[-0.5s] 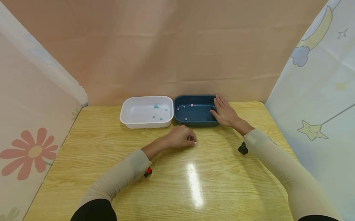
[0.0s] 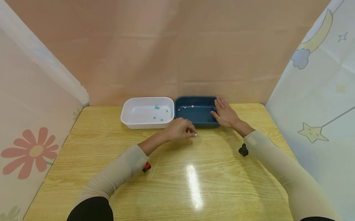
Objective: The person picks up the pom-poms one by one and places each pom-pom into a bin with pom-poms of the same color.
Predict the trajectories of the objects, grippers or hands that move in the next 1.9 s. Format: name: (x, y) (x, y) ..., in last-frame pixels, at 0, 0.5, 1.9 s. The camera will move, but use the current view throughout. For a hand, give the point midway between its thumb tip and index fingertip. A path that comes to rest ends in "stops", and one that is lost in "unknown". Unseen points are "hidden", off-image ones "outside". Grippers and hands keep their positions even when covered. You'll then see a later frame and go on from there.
small pink pom-pom: (196, 135) (191, 120) (185, 107)
left hand: (199, 136) (194, 121) (187, 107)

